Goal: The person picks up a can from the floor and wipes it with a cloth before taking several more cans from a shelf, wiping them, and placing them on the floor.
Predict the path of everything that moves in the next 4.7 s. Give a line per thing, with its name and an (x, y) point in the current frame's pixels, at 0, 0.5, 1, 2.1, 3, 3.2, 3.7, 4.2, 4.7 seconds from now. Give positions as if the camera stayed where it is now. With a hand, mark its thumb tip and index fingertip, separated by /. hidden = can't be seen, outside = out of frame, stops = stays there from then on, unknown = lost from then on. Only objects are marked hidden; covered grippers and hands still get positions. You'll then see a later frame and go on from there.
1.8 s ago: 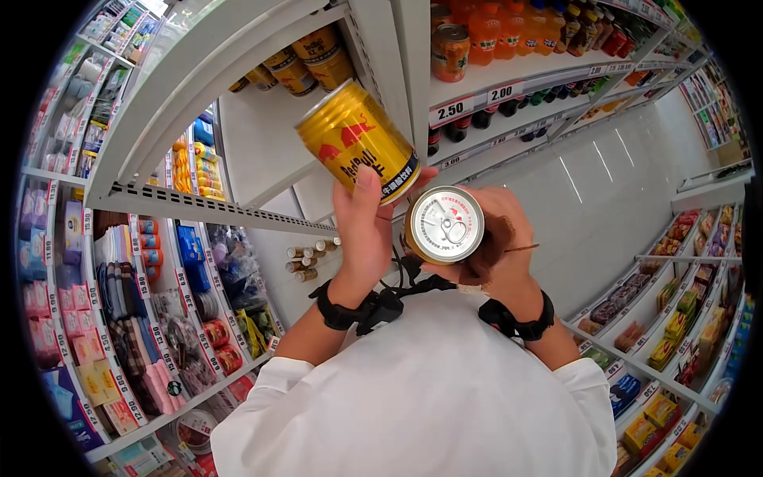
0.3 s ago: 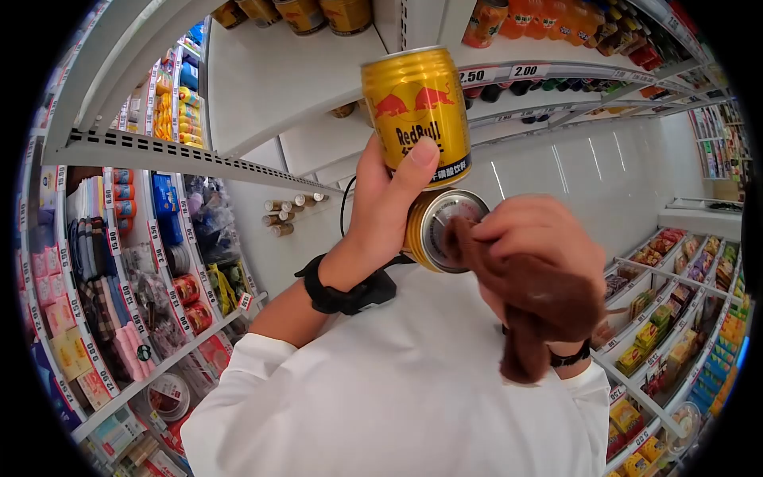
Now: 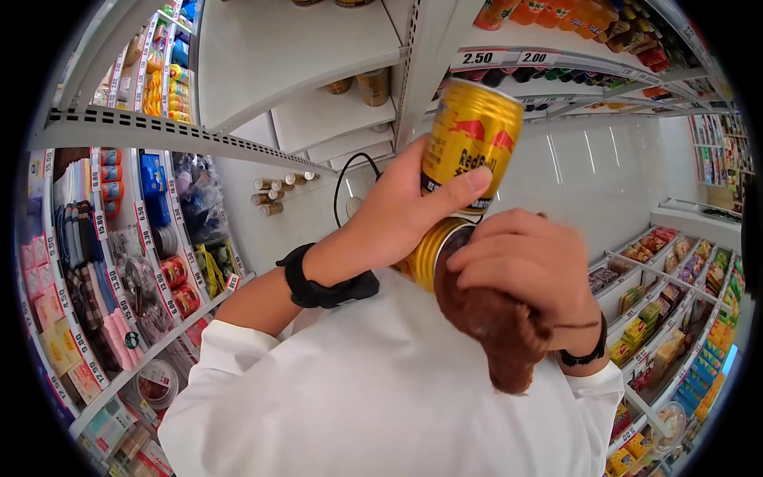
gold Red Bull can: (470, 145) (472, 156) (455, 109) (453, 98) (455, 87) (485, 94) (602, 161) (605, 186) (559, 209)
gold Red Bull can: (434, 253) (435, 253) (447, 218) (437, 215) (459, 210) (490, 219) (588, 257) (594, 265) (558, 287)
brown cloth: (495, 322) (483, 313) (586, 260) (500, 274) (582, 264) (608, 271) (604, 303) (620, 302) (593, 323)
left hand: (487, 169)/(474, 154) (490, 179)/(472, 162) (460, 118)/(461, 125) (480, 128)/(454, 101) (465, 101)/(456, 99) (506, 115)/(484, 107) (620, 209)/(587, 144) (619, 220)/(592, 177) (578, 240)/(547, 203)
right hand: (480, 297)/(479, 260) (477, 286)/(477, 262) (528, 231)/(546, 208) (475, 248)/(484, 216) (536, 241)/(553, 203) (566, 253)/(584, 215) (587, 283)/(612, 256) (607, 289)/(626, 269) (580, 309)/(591, 300)

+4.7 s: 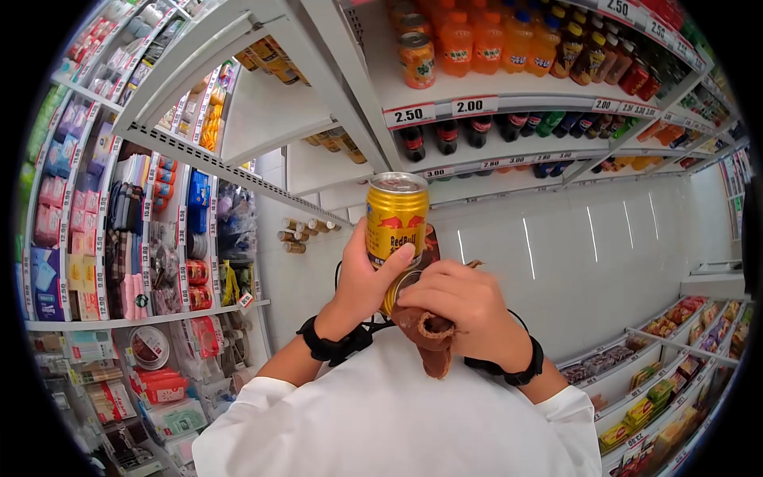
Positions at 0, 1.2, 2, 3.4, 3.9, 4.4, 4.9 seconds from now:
gold Red Bull can: (397, 217) (183, 301) (149, 373) (133, 262) (172, 253) (250, 248) (305, 247)
gold Red Bull can: (403, 293) (232, 331) (215, 353) (176, 260) (208, 250) (275, 249) (314, 247)
brown cloth: (429, 334) (250, 347) (223, 363) (186, 269) (209, 258) (274, 252) (305, 260)
left hand: (413, 244)/(397, 216) (201, 299)/(223, 289) (188, 371)/(179, 341) (155, 260)/(168, 256) (198, 249)/(209, 261) (268, 245)/(276, 255) (310, 245)/(317, 248)
right hand: (417, 317)/(410, 298) (244, 357)/(230, 320) (221, 371)/(219, 358) (190, 261)/(178, 249) (214, 256)/(204, 244) (275, 251)/(277, 240) (303, 259)/(308, 258)

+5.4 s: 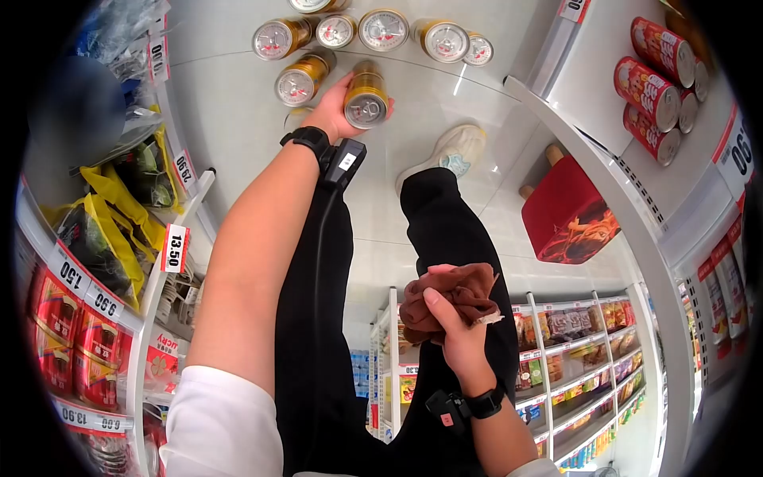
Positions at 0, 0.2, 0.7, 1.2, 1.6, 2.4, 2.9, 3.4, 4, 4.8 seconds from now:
gold Red Bull can: (366, 100) (362, 101) (354, 83) stops
brown cloth: (449, 302) (446, 300) (418, 312) hidden hidden outside outside outside (656, 476) (658, 475)
left hand: (357, 70)/(380, 81) (354, 72)/(377, 82) (322, 115)/(350, 124) unknown
right hand: (429, 290)/(436, 268) (425, 290)/(430, 266) (409, 296)/(413, 270) unknown

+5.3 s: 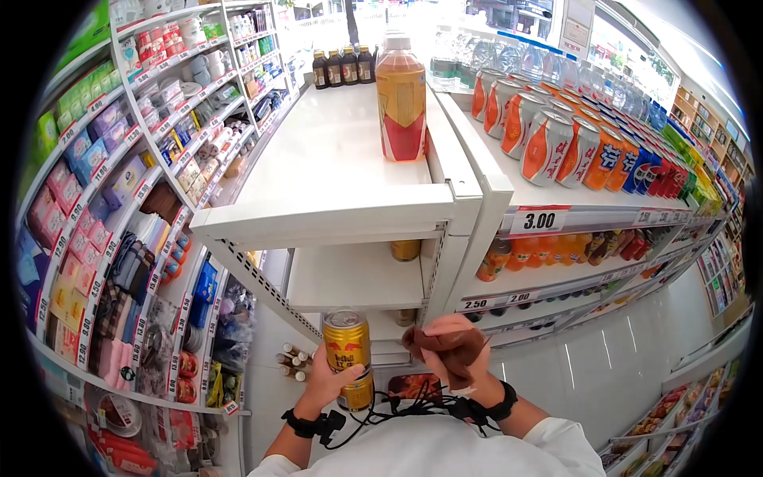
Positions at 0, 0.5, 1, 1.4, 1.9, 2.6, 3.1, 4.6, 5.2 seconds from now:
brown cloth: (446, 349) (391, 351) (404, 360) (391, 369) (402, 350) (469, 371) (522, 363) (607, 379) (586, 375)
gold Red Bull can: (347, 341) (358, 354) (360, 351) (355, 348) (366, 353) (428, 353) (505, 308) (532, 332) (526, 347)
gold Red Bull can: (355, 389) hidden hidden hidden hidden hidden (482, 360) (594, 347) (564, 348)
left hand: (360, 363)/(352, 337) (370, 374)/(350, 330) (366, 372)/(353, 329) (359, 367)/(349, 325) (361, 370)/(359, 332) (420, 371)/(428, 330) (509, 343)/(506, 291) (532, 307)/(544, 319) (532, 376)/(548, 321)
right hand: (423, 347)/(430, 328) (382, 354)/(373, 333) (385, 373)/(381, 360) (389, 382)/(385, 364) (397, 353)/(394, 340) (458, 390)/(455, 363) (503, 363)/(519, 343) (571, 369)/(614, 354) (538, 377)/(592, 348)

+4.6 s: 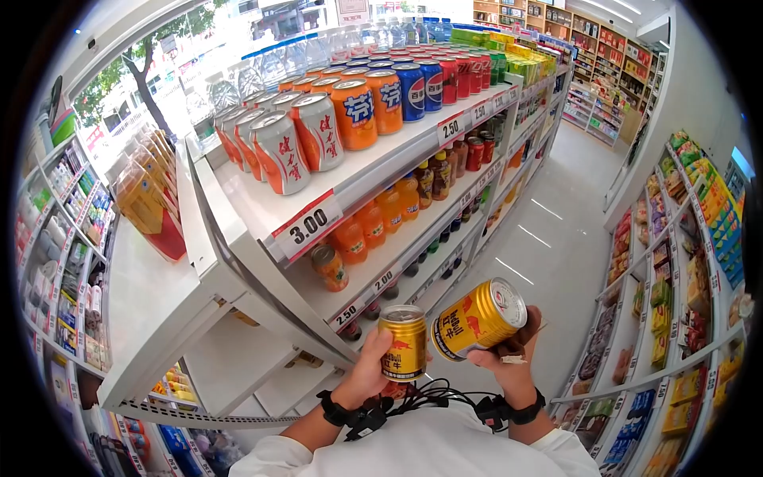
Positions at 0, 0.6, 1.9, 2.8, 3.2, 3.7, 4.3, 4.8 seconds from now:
brown cloth: (517, 337) (490, 349) (510, 339) (486, 350) (475, 335) (452, 361) outside outside
gold Red Bull can: (403, 343) (409, 359) (387, 368) hidden hidden hidden hidden hidden
gold Red Bull can: (479, 318) (448, 337) (427, 349) (416, 353) (431, 362) (417, 405) outside outside
left hand: (383, 326)/(414, 319) (437, 377)/(415, 321) (421, 378)/(406, 333) (419, 374)/(399, 340) (433, 383)/(407, 353) (435, 417)/(396, 407) outside outside
right hand: (465, 358)/(511, 305) (437, 382)/(478, 320) (475, 343)/(493, 316) (465, 359)/(471, 347) (460, 346)/(460, 328) (440, 380)/(433, 370) outside outside

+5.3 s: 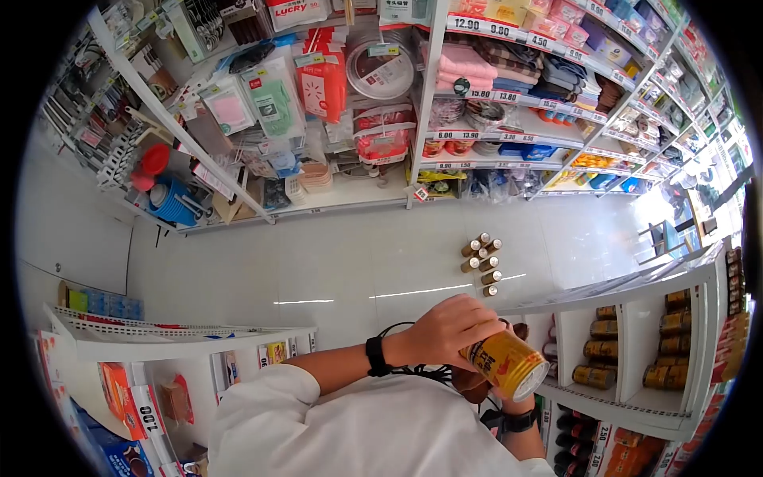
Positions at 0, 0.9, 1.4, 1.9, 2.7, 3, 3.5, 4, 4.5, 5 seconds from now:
brown cloth: (475, 382) (566, 274) (545, 221) (535, 207) (535, 227) (569, 229) (541, 229) (491, 256) (478, 279) (485, 278)
gold Red Bull can: hidden hidden hidden hidden (566, 212) (568, 208) (537, 214) (489, 237) (479, 263) (476, 269)
gold Red Bull can: (507, 361) (581, 260) (563, 212) (551, 210) (552, 221) (550, 211) (521, 216) (477, 235) (472, 269) (471, 274)
left hand: (480, 362)/(503, 320) (563, 253)/(589, 237) (553, 199)/(578, 192) (542, 200)/(564, 201) (573, 209)/(564, 220) (573, 199)/(565, 220) (539, 208)/(534, 225) (489, 230)/(486, 244) (477, 257)/(481, 270) (471, 265)/(479, 273)
right hand: (509, 339)/(493, 322) (580, 237)/(571, 231) (570, 202)/(560, 194) (566, 205)/(557, 194) (571, 221)/(561, 210) (571, 210)/(565, 212) (542, 213)/(535, 219) (503, 251)/(494, 253) (492, 289)/(487, 282) (497, 288)/(490, 281)

